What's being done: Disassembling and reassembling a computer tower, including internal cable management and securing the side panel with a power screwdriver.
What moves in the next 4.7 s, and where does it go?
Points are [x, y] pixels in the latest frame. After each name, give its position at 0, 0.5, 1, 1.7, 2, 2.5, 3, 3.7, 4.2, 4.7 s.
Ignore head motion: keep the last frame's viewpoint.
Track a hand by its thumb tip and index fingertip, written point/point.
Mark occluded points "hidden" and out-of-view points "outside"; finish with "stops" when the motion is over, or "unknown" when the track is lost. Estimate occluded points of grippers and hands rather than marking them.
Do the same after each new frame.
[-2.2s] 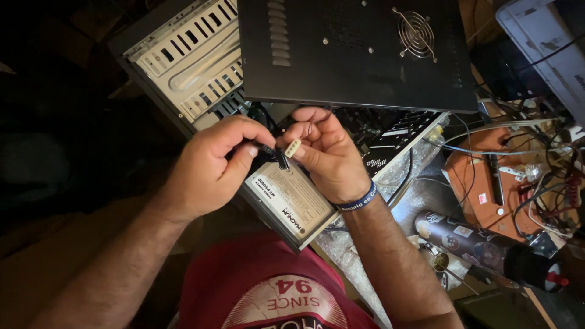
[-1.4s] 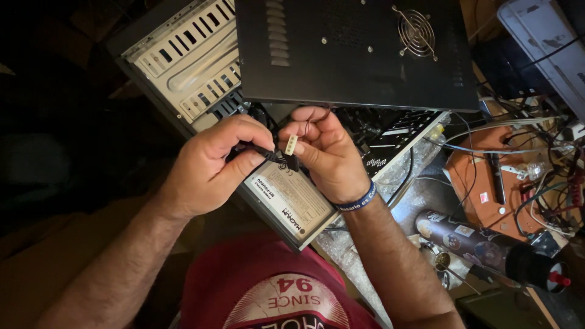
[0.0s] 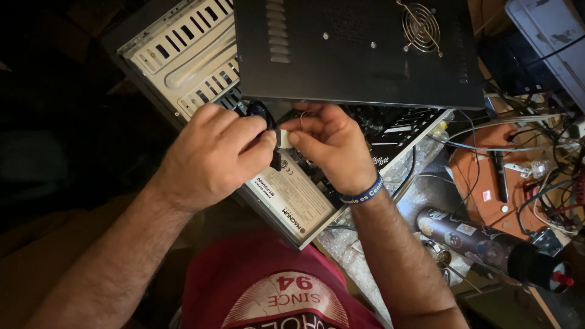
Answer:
white Molex fan connector: [284, 139] [283, 136] [284, 136] [279, 128] [277, 132] stops
left hand: [270, 133]/[268, 138] [275, 148]/[272, 137] [274, 150]/[273, 131] [274, 142]/[276, 118] [278, 143]/[277, 116] [271, 152]/[267, 131] [273, 152]/[262, 134] [277, 154]/[274, 135] [270, 132]/[270, 137] [272, 129]/[271, 133]
right hand: [291, 139]/[296, 110] [289, 134]/[296, 109] [287, 133]/[290, 112] [279, 133]/[287, 110] [282, 129]/[280, 129] [282, 135]/[283, 136] [282, 138]/[286, 136] [283, 136]/[286, 137] stops

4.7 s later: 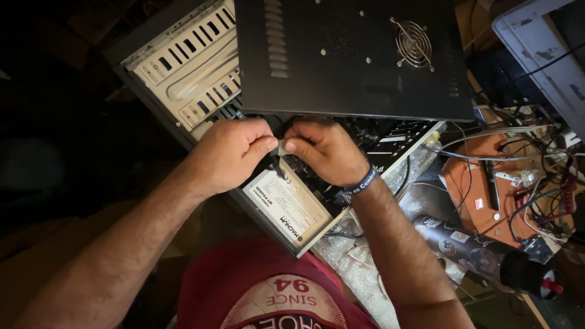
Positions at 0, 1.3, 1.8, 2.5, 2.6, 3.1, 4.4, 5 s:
black computer side panel with fan grille: [350, 43] [350, 43] [350, 43] [350, 43] [350, 43] [350, 43] [350, 43] [364, 1]
white Molex fan connector: [282, 147] [281, 140] [274, 128] hidden hidden hidden hidden hidden
black power cable connector: [273, 150] [273, 143] [265, 127] hidden hidden hidden hidden hidden
left hand: [273, 141]/[272, 145] [271, 142]/[269, 144] [267, 140]/[264, 125] [267, 138]/[265, 121] [266, 133]/[262, 121] [276, 118]/[276, 133] [277, 131]/[276, 131] [152, 59]/[174, 43]
right hand: [283, 145]/[284, 146] [286, 136]/[286, 143] [276, 128]/[282, 128] [266, 121]/[285, 119] [272, 122]/[289, 118] [295, 151]/[301, 143] [327, 120]/[316, 106] [399, 114]/[410, 102]

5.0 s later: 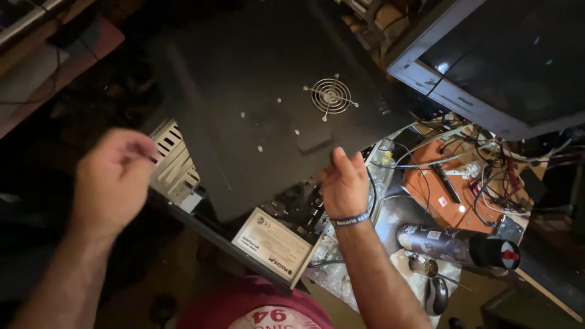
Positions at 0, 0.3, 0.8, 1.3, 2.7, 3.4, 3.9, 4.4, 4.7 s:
black computer side panel with fan grille: [270, 99] [256, 136] [259, 156] [260, 149] [238, 151] [241, 143] [247, 141] [241, 138] [252, 139]
left hand: [140, 161]/[155, 146] [137, 103]/[121, 80] [160, 170]/[150, 149] [164, 172]/[150, 147] [142, 183]/[137, 136] [144, 153]/[157, 126] [147, 154]/[160, 126] [138, 142]/[153, 117] [151, 132]/[157, 107]
right hand: [336, 150]/[342, 140] [364, 180]/[367, 171] [375, 193]/[362, 200] [373, 188]/[361, 196] [371, 179]/[372, 193] [363, 184]/[367, 185] [369, 187]/[372, 179] [357, 174]/[362, 193] [351, 173]/[358, 195]

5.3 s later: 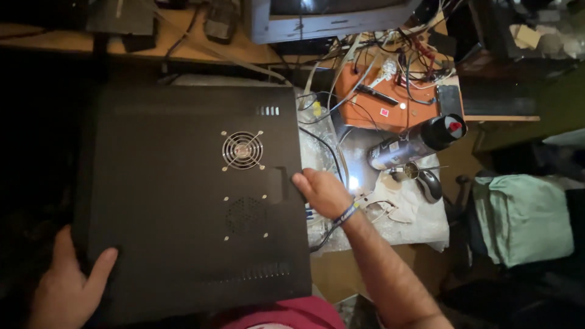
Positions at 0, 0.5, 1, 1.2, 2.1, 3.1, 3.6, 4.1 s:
black computer side panel with fan grille: [194, 194] [225, 183] [243, 179] [245, 174] [244, 181] [194, 196] [219, 188] [244, 174]
left hand: [108, 246]/[65, 226] [269, 251]/[244, 202] [304, 240]/[288, 191] [306, 245]/[285, 194] [192, 233]/[167, 199] [89, 211]/[74, 205] [191, 181]/[152, 151] [289, 132]/[266, 88]
right hand: [293, 177]/[308, 189] [298, 192]/[306, 196] [300, 188]/[307, 197] [302, 187]/[305, 195] [307, 200]/[313, 204] [294, 205]/[312, 213] [303, 221]/[308, 234] [300, 263]/[313, 260]

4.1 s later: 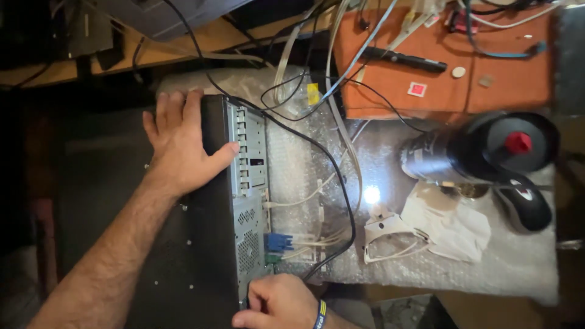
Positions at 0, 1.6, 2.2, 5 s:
black computer side panel with fan grille: [142, 224] [124, 211] [161, 205] [161, 205]
right hand: [234, 320]/[263, 312] outside outside outside

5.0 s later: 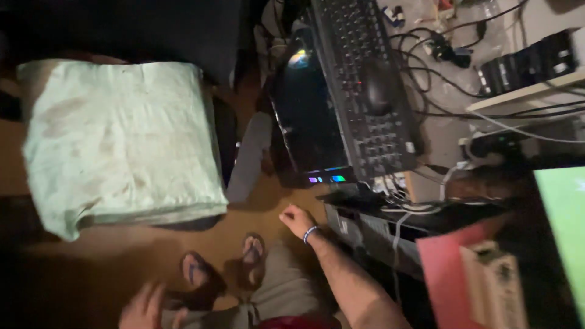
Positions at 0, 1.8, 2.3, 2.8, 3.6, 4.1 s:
right hand: [281, 215]/[283, 214] [195, 278]/[200, 271] outside outside outside outside

